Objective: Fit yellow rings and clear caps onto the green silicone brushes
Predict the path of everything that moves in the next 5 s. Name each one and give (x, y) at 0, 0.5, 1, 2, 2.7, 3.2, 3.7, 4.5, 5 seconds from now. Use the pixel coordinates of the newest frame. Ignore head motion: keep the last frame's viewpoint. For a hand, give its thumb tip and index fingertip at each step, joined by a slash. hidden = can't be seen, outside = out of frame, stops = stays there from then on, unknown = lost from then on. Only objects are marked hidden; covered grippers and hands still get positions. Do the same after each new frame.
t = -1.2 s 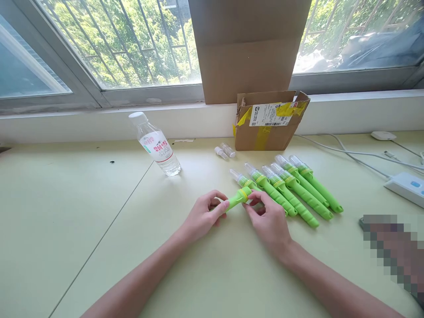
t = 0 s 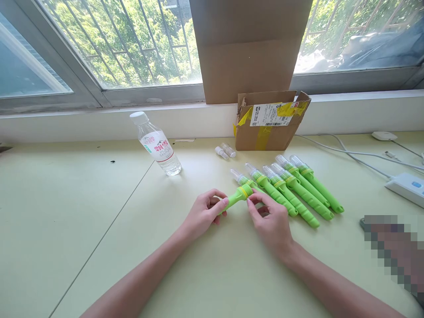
green silicone brush with yellow ring: (233, 200) (224, 191) stops
left hand: (230, 200)/(228, 205) (220, 190)/(218, 195) (217, 188)/(216, 193) stops
right hand: (250, 202)/(248, 203) (248, 204)/(247, 207) (246, 203)/(241, 206) (245, 204)/(241, 207) (243, 208)/(242, 210) (243, 210)/(239, 214) (243, 207)/(239, 210) (241, 210)/(239, 215) (241, 208)/(239, 209)

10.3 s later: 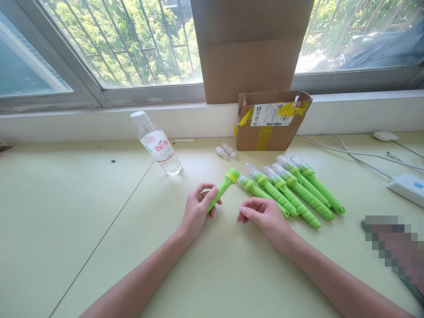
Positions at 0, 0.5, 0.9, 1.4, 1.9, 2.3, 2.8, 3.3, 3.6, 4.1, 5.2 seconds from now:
right hand: (240, 210)/(240, 215) (240, 208)/(238, 214) (240, 208)/(238, 214) (240, 212)/(241, 215) (240, 211)/(241, 215) (240, 211)/(240, 215) (239, 210)/(238, 216) (239, 211)/(238, 215) (238, 211)/(238, 216) (240, 205)/(238, 213) (253, 194)/(259, 217)

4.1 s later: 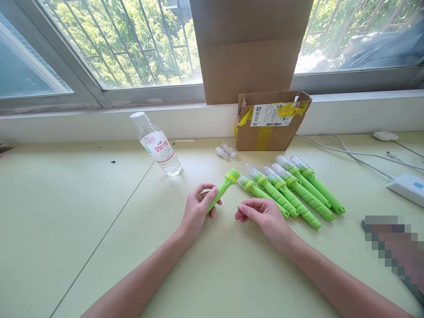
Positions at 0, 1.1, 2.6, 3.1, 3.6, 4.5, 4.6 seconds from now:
green silicone brush with yellow ring: (223, 190) (223, 190) (251, 211) (251, 210) (250, 209) (249, 215) (248, 215)
small translucent tip insert: (223, 154) (223, 154) (223, 154) (225, 154) (226, 159) (230, 176) (230, 176)
left hand: (218, 189)/(217, 192) (218, 188)/(217, 191) (224, 184)/(223, 183) (219, 161)/(224, 153) (219, 160)/(224, 162) (237, 172)/(234, 167) (237, 172)/(234, 167)
right hand: (240, 206)/(238, 214) (253, 195)/(259, 217) (243, 199)/(241, 201) (239, 203)/(243, 209) (238, 204)/(243, 210) (237, 209)/(237, 209) (237, 209)/(237, 209)

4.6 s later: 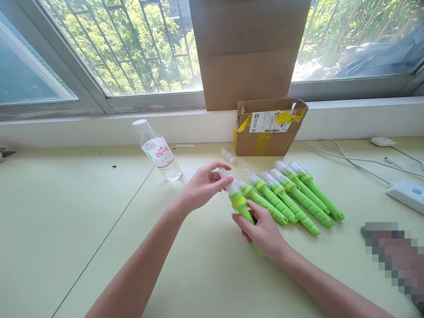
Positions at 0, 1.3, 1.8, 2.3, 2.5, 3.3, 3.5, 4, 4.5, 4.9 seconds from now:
small translucent tip insert: (229, 183) (233, 184) (232, 181) (235, 181) (239, 180) (240, 178) (242, 178) (224, 187) (219, 191) (221, 191)
clear plastic cap: (229, 156) (229, 156) (229, 156) (229, 156) (229, 156) (220, 157) (207, 168) (204, 178) (219, 191) (222, 191)
left hand: (236, 179)/(233, 173) (240, 190)/(239, 173) (242, 184)/(240, 177) (242, 187)/(244, 176) (231, 163)/(247, 172) (221, 164)/(219, 160) (209, 171)/(204, 168) (193, 163)/(202, 174) (229, 183)/(225, 192) (227, 185)/(223, 190)
right hand: (235, 215)/(236, 215) (235, 215)/(245, 215) (237, 212)/(243, 219) (242, 211)/(239, 220) (236, 216)/(246, 224) (237, 215)/(245, 222) (238, 214)/(245, 222) (232, 221)/(237, 227) (231, 226)/(235, 219) (234, 222)/(233, 218)

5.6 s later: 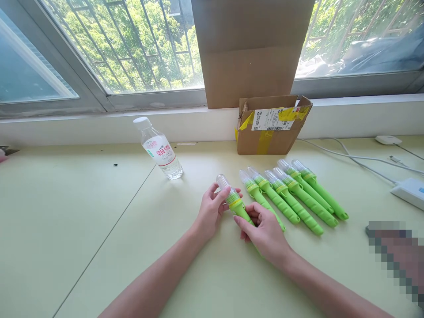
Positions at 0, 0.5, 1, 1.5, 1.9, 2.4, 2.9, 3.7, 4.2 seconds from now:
green silicone brush with yellow ring: (246, 220) (246, 222) (247, 220) (246, 219) (245, 219) (242, 224) (242, 222) (248, 229) (247, 224)
small translucent tip insert: (226, 187) (225, 187) (224, 186) (223, 187) (222, 188) (218, 193) (219, 190) (223, 188) (220, 192)
clear plastic cap: (227, 188) (226, 188) (225, 187) (224, 188) (223, 189) (218, 194) (218, 191) (224, 190) (220, 193)
left hand: (231, 188)/(230, 187) (231, 188)/(231, 187) (230, 188)/(230, 188) (228, 187)/(229, 189) (227, 186)/(228, 188) (231, 188)/(227, 190) (231, 186)/(229, 183) (235, 171)/(227, 185) (229, 167)/(224, 186)
right hand: (236, 216)/(240, 219) (234, 219)/(246, 220) (234, 218)/(242, 217) (234, 217)/(241, 222) (238, 212)/(240, 223) (236, 224)/(233, 225) (232, 222)/(237, 233) (232, 229)/(243, 232) (240, 223)/(248, 228)

